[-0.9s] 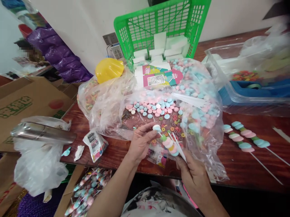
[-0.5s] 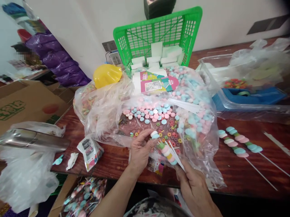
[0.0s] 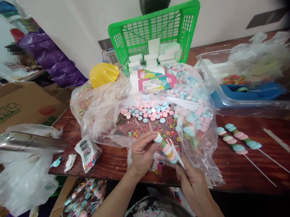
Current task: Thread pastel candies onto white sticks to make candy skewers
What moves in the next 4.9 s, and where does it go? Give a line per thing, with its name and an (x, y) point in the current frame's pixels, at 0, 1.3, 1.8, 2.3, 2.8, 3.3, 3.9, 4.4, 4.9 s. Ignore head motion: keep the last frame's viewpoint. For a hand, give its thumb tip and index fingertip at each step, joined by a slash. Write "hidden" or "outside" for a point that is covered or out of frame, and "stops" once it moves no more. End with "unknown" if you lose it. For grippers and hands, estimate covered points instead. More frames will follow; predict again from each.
pastel candy skewer: (169, 152) (183, 157) (220, 152) (247, 149) stops
pastel candy skewer: hidden hidden hidden hidden hidden (188, 139) (177, 150) (178, 156) (173, 154)
bunch of white sticks: (177, 154) hidden hidden hidden (207, 144) (206, 149) (195, 158) (196, 163) (191, 158)
blue and white marshmallow: (158, 138) (181, 143) hidden hidden hidden hidden hidden hidden hidden
blue marshmallow: hidden hidden hidden hidden hidden (170, 129) (164, 135) (166, 137) (169, 138)
left hand: (160, 144)/(157, 136) (178, 137)/(179, 135) (174, 141)/(177, 134) (145, 124)/(147, 125) (163, 122)/(164, 125) (174, 133)/(173, 124) (167, 139)/(163, 128) (168, 142)/(165, 133) (167, 144)/(171, 135)

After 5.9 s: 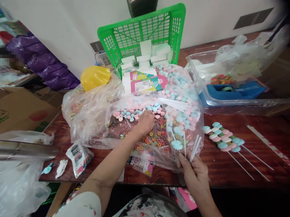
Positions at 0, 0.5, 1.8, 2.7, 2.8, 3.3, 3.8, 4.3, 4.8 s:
pastel candy skewer: (177, 145) (172, 149) (165, 150) (163, 152) (165, 151) (173, 144) (169, 147) stops
bunch of white sticks: (195, 148) (184, 153) (174, 153) (172, 154) (173, 152) (189, 146) (184, 149) stops
blue marshmallow: (177, 145) (172, 149) (165, 150) (165, 152) (166, 151) (173, 146) (170, 149) stops
left hand: (156, 119)/(155, 120) (147, 125)/(151, 125) (153, 136)/(152, 129) (156, 145)/(163, 142) (157, 148)/(168, 145) (148, 119)/(150, 119) (146, 120)/(147, 122) (145, 116)/(146, 118) (146, 122)/(148, 124)
right hand: (180, 155)/(179, 162) (177, 160)/(173, 161) (172, 161)/(166, 159) (171, 161)/(165, 161) (171, 161)/(166, 163) (174, 153)/(176, 163) (173, 157)/(173, 166) stops

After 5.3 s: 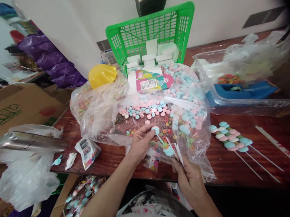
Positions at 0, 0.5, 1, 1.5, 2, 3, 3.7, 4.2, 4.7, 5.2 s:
pastel candy skewer: (167, 149) (171, 155) (171, 155) (169, 154) (177, 152) (174, 144) (169, 149) (169, 153) (166, 153) (170, 158)
bunch of white sticks: (179, 154) (183, 160) (183, 160) (184, 161) (192, 156) (187, 148) (179, 154) (178, 156) (177, 159) (185, 164)
blue marshmallow: (169, 151) (172, 157) (172, 157) (170, 157) (179, 155) (176, 148) (171, 153) (171, 156) (168, 156) (172, 161)
pink and blue marshmallow: (155, 130) (158, 135) (163, 140) (161, 141) (175, 147) (171, 138) (166, 144) (165, 147) (162, 146) (169, 153)
left hand: (157, 131)/(157, 125) (159, 137)/(157, 129) (160, 144)/(166, 138) (163, 147)/(164, 140) (174, 154)/(181, 148) (155, 132)/(158, 135) (159, 140)/(156, 129) (161, 147)/(163, 143) (159, 144)/(162, 140) (166, 155)/(169, 151)
right hand: (175, 161)/(169, 157) (180, 168)/(173, 165) (179, 168)/(173, 166) (176, 168)/(172, 171) (178, 162)/(176, 168) (179, 156)/(177, 162) (177, 161)/(173, 164) (177, 165)/(172, 165) (174, 165)/(170, 169) (176, 169)/(173, 173)

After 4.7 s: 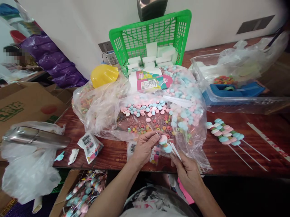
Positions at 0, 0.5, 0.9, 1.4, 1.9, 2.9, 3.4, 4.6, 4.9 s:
pastel candy skewer: (166, 145) (170, 150) (184, 141) (179, 141) (175, 140) (171, 149) (166, 148) (168, 148) (163, 153)
bunch of white sticks: (176, 151) (183, 155) (203, 146) (193, 148) (185, 148) (180, 161) (172, 159) (177, 159) (174, 162)
blue marshmallow: (168, 148) (171, 153) (186, 144) (180, 145) (176, 144) (173, 153) (166, 153) (170, 151) (166, 156)
pink and blue marshmallow: (163, 140) (168, 146) (183, 136) (176, 136) (172, 136) (167, 144) (165, 143) (164, 143) (160, 149)
pink marshmallow: hidden hidden hidden hidden (153, 119) (158, 130) (166, 133) (157, 135) (156, 144)
left hand: (160, 136)/(162, 133) (167, 146)/(169, 143) (155, 124)/(157, 121) (150, 115)/(151, 118) (155, 119)/(157, 118) (160, 136)/(158, 129) (162, 138)/(166, 132) (153, 125)/(162, 129) (158, 132)/(160, 142)
right hand: (174, 157)/(170, 160) (175, 160)/(172, 164) (185, 152)/(184, 155) (183, 152)/(178, 149) (181, 151)/(176, 149) (182, 162)/(174, 156) (173, 161)/(166, 157) (177, 160)/(170, 156) (173, 162)/(167, 160)

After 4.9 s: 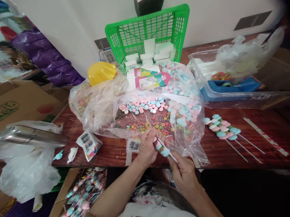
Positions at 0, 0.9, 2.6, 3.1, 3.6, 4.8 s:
pastel candy skewer: (162, 148) (189, 129) (174, 140) (203, 133) (237, 126) (237, 126)
bunch of white sticks: (173, 157) (213, 140) (187, 149) (210, 141) (239, 132) (179, 132)
blue marshmallow: (165, 152) (190, 138) (179, 145) hidden hidden (244, 132)
pink and blue marshmallow: (159, 145) (189, 127) (172, 138) hidden hidden hidden
pink marshmallow: (155, 140) (186, 118) (164, 134) (193, 126) (228, 117) (228, 117)
left hand: (156, 128)/(158, 138) (165, 123)/(164, 122) (168, 128)/(172, 130) (157, 145)/(161, 149) (160, 141)/(165, 144) (136, 111)/(139, 110)
right hand: (172, 157)/(166, 156) (191, 141)/(190, 149) (187, 153)/(179, 147) unknown

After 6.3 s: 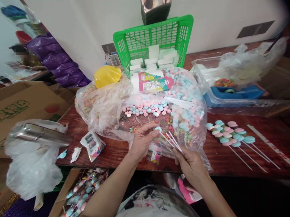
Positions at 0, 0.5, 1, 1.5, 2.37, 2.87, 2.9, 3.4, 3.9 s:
white stick with a pale candy: (168, 140) (165, 145) (167, 143) (188, 143) (170, 139) (175, 141) (175, 141) (168, 145) (167, 144)
bunch of white sticks: (175, 142) (179, 147) (176, 143) (203, 138) (178, 138) (184, 142) (184, 141) (172, 143) (173, 142)
left hand: (160, 132)/(158, 126) (156, 134)/(163, 130) (164, 137)/(165, 127) (164, 131)/(167, 126) (158, 122)/(157, 118) (166, 133)/(161, 120) (164, 132)/(158, 118) (159, 131)/(157, 124) (158, 136)/(160, 128)
right hand: (176, 150)/(178, 163) (169, 156)/(165, 163) (169, 151)/(166, 159) (185, 144)/(185, 155) (174, 146)/(175, 156) (177, 149)/(173, 153) (177, 149)/(173, 153) (171, 150)/(165, 151) (171, 150)/(170, 158)

